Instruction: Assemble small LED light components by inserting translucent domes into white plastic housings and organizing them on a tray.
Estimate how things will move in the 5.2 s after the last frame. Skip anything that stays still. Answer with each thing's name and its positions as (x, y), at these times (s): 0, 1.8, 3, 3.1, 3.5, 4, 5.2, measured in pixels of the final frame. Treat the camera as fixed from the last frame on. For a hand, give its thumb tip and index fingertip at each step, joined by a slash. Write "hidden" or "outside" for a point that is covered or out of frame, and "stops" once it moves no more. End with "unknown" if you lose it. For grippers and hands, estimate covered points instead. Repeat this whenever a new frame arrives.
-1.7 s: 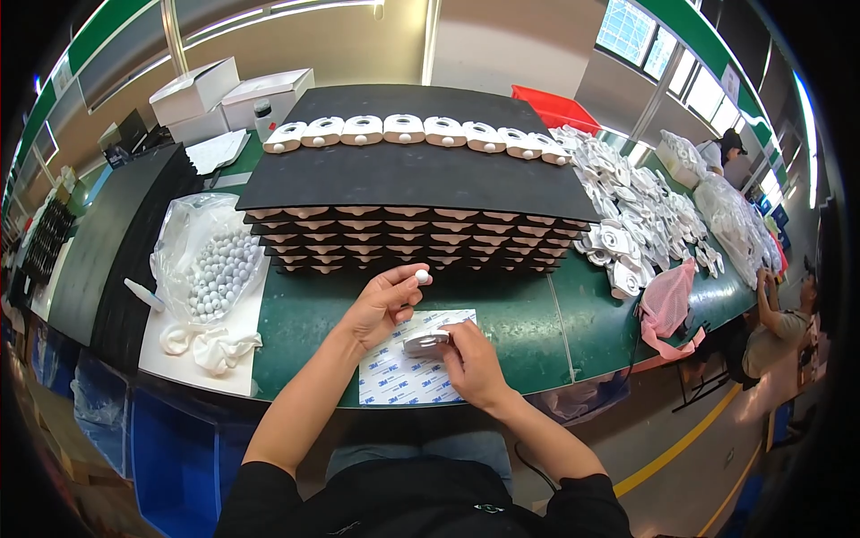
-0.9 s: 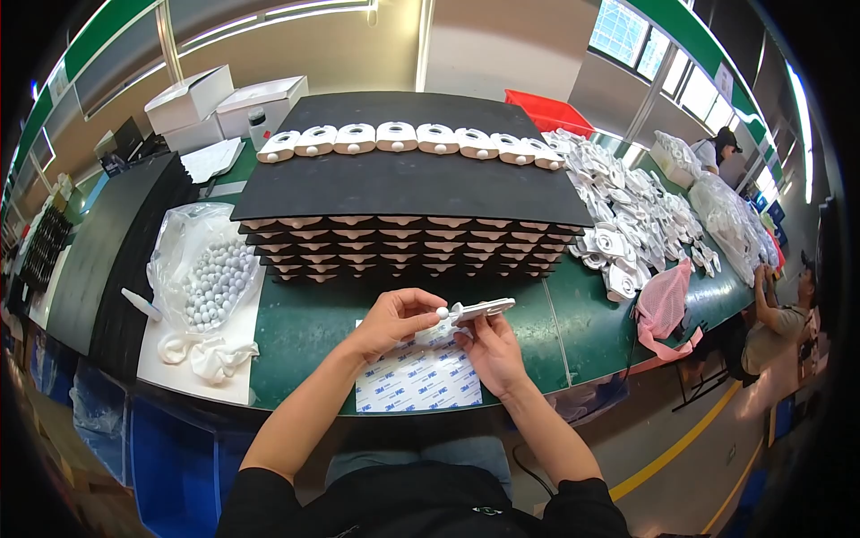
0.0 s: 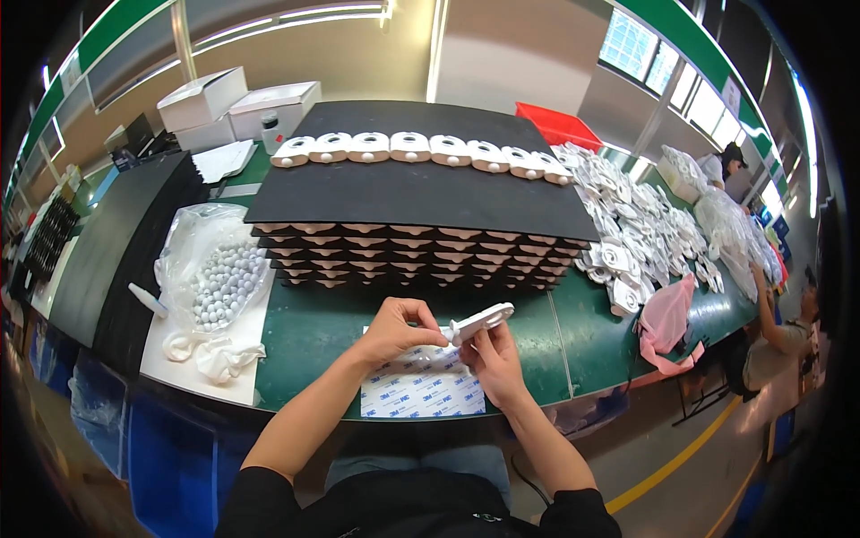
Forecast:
white plastic housing: (481, 321) (281, 187) stops
white plastic housing: hidden (625, 295) (562, 315) (564, 318) (527, 326) (437, 346) (490, 318)
small translucent white dome: (446, 334) (274, 204) stops
handful of small white domes: hidden hidden (196, 255) (200, 256) (359, 331) (397, 321) (419, 320)
left hand: (445, 341)/(435, 335) (240, 270)/(272, 261) (193, 233)/(200, 235) (196, 232)/(208, 231) (381, 291)/(394, 305) (421, 294)/(432, 286) (443, 314)/(448, 310)
right hand: (481, 329)/(475, 321) (608, 314)/(630, 296) (571, 331)/(577, 319) (571, 332)/(584, 311) (543, 332)/(541, 325) (451, 351)/(450, 344) (491, 325)/(485, 316)

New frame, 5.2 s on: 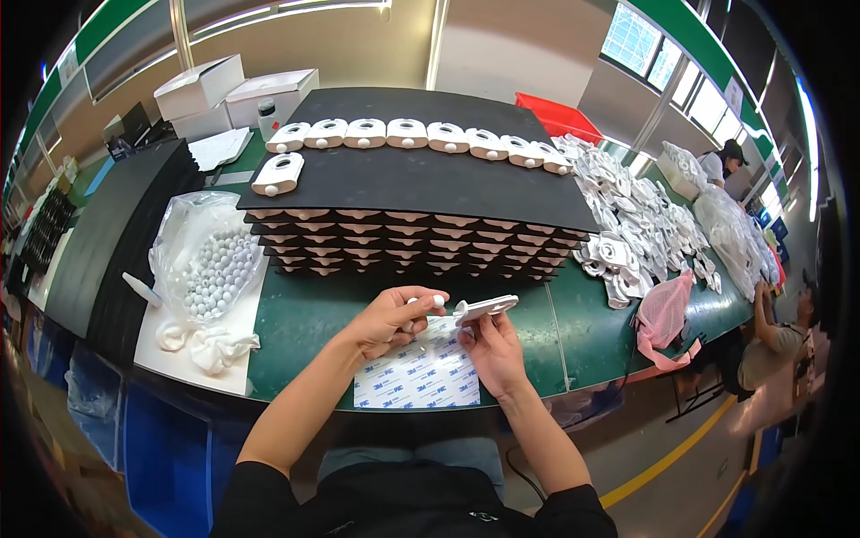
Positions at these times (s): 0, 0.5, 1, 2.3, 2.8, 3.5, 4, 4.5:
white plastic housing: (486, 308) (483, 310) (466, 304) (315, 170) stops
white plastic housing: hidden hidden hidden hidden (607, 250) (492, 323) (432, 342) (422, 351)
handful of small white domes: (414, 309) (415, 312) (410, 313) (380, 305) (389, 309) (382, 319) stops
left hand: (439, 304)/(444, 299) (442, 325)/(438, 311) (444, 340)/(424, 324) (392, 287)/(398, 280) (402, 278)/(409, 281) (412, 282)/(415, 277) (412, 281)/(420, 277) (415, 283)/(424, 274)
right hand: (487, 315)/(482, 306) (485, 317)/(480, 304) (473, 313)/(468, 298) (538, 196)/(538, 182) (620, 267)/(614, 237) (506, 334)/(503, 326) (448, 347)/(448, 338) (444, 353)/(441, 341)

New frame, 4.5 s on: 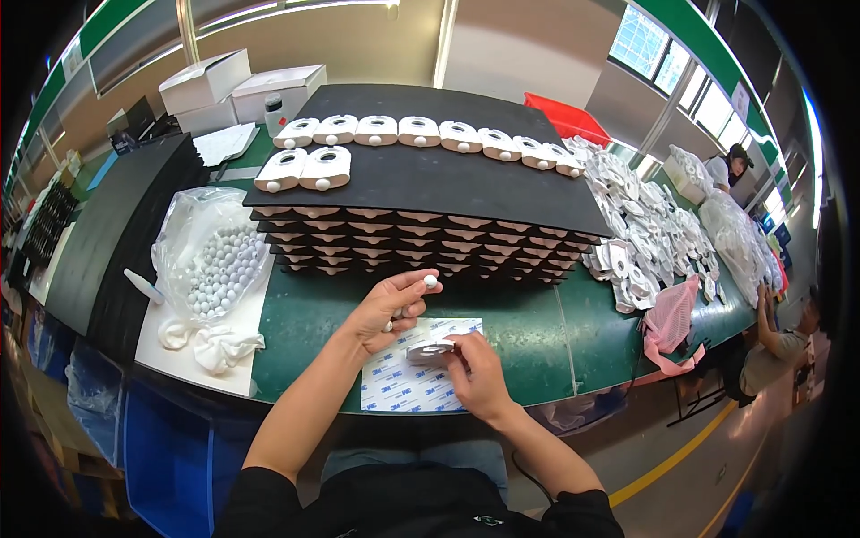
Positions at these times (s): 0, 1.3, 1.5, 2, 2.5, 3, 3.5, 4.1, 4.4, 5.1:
white plastic housing: (433, 352) (478, 310) (476, 304) (423, 189) (376, 172) stops
white plastic housing: hidden hidden hidden hidden hidden hidden (612, 253) (567, 317) (565, 325) (449, 334)
handful of small white domes: (395, 319) (422, 323) (422, 321) (398, 310) (400, 313) (398, 313) (398, 312) (393, 323) stops
left hand: (427, 284)/(436, 275) (457, 347)/(445, 335) (457, 342)/(442, 333) (423, 284)/(429, 273) (417, 296)/(426, 275) (415, 297)/(418, 278) (409, 269)/(421, 282) (425, 286)/(431, 278) (428, 290)/(435, 279) (426, 280)/(431, 284)
right hand: (454, 356)/(452, 343) (481, 324)/(474, 312) (479, 314)/(472, 303) (435, 204)/(452, 168) (393, 165)/(400, 170) (610, 250)/(610, 243) (598, 274)/(602, 260) (589, 332)/(589, 326) (568, 341)/(577, 330) (461, 345)/(459, 335)

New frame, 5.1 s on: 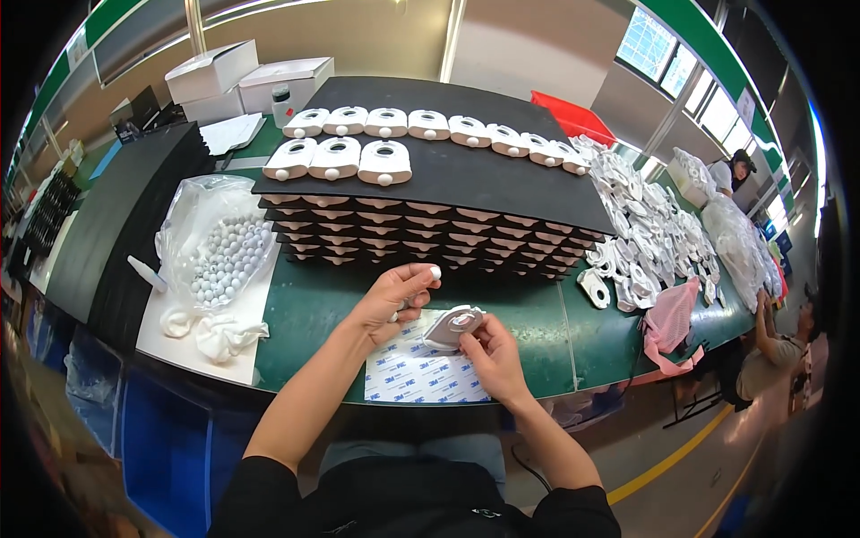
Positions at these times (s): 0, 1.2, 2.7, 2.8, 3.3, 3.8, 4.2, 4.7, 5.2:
white plastic housing: (453, 327) (500, 323) (498, 303) (498, 304) (486, 293) (455, 161) (433, 165) stops
white plastic housing: (594, 288) (594, 288) (594, 288) (594, 288) (594, 288) (594, 288) (596, 287) (598, 285) (607, 300)
handful of small white domes: (398, 312) (405, 323) (424, 303) (424, 302) (420, 300) (401, 302) (405, 312) (400, 315) (395, 319)
left hand: (432, 272)/(436, 276) (444, 293)/(449, 286) (456, 310)/(456, 303) (456, 312)/(456, 305) (455, 322)/(443, 309) (424, 279)/(427, 269) (425, 274)/(432, 274) (422, 263)/(438, 279) (435, 286)/(441, 273)
right hand: (464, 338)/(463, 328) (493, 328)/(493, 324) (497, 310)/(495, 298) (498, 309)/(496, 299) (485, 305)/(484, 292) (469, 152)/(473, 140) (505, 154)/(502, 144) (600, 292)/(609, 277) (614, 304)/(605, 303)

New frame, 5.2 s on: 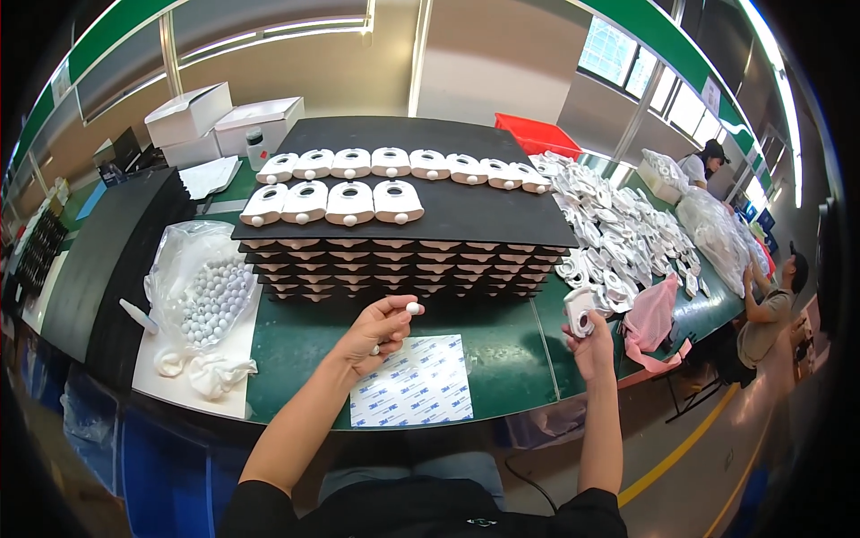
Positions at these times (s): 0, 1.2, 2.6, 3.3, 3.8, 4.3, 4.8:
white plastic housing: (579, 311) (430, 355) (470, 360) (472, 325) (447, 323) (450, 201) (445, 202)
handful of small white domes: (375, 348) (379, 341) (392, 352) (400, 340) (404, 338) (376, 333) (381, 336)
left hand: (410, 315)/(416, 301) (407, 305)/(415, 291) (428, 334)/(432, 322) (433, 344)/(434, 329) (433, 355)/(435, 327) (390, 308)/(398, 299) (385, 289)/(400, 304)
right hand: (591, 313)/(582, 313) (442, 360)/(441, 354) (477, 356)/(480, 349) (469, 333)/(468, 320) (458, 329)/(455, 317) (465, 187)/(465, 186) (586, 231)/(592, 224)

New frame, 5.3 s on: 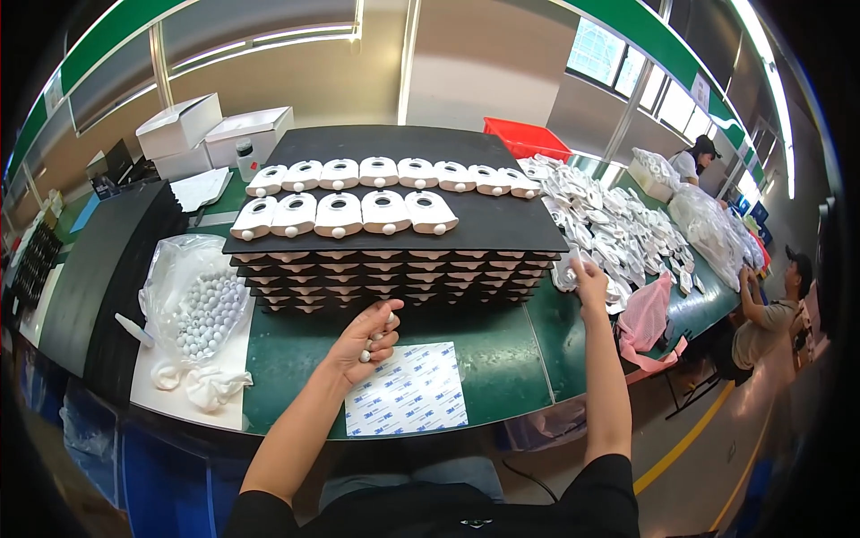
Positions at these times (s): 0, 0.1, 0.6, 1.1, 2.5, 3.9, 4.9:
white plastic housing: (579, 262) (582, 271) (475, 361) (413, 364) (459, 334) (473, 211) (473, 211)
left hand: (386, 305)/(396, 310) (385, 311)/(390, 310) (377, 305)/(389, 308) (387, 314)/(393, 306) (417, 342)/(418, 334) (376, 324)/(377, 308) (365, 295)/(383, 309)
right hand: (574, 264)/(577, 265) (595, 269)/(588, 267) (477, 366)/(479, 355) (426, 370)/(424, 363) (460, 340)/(454, 330) (498, 205)/(500, 192) (551, 301)/(564, 275)

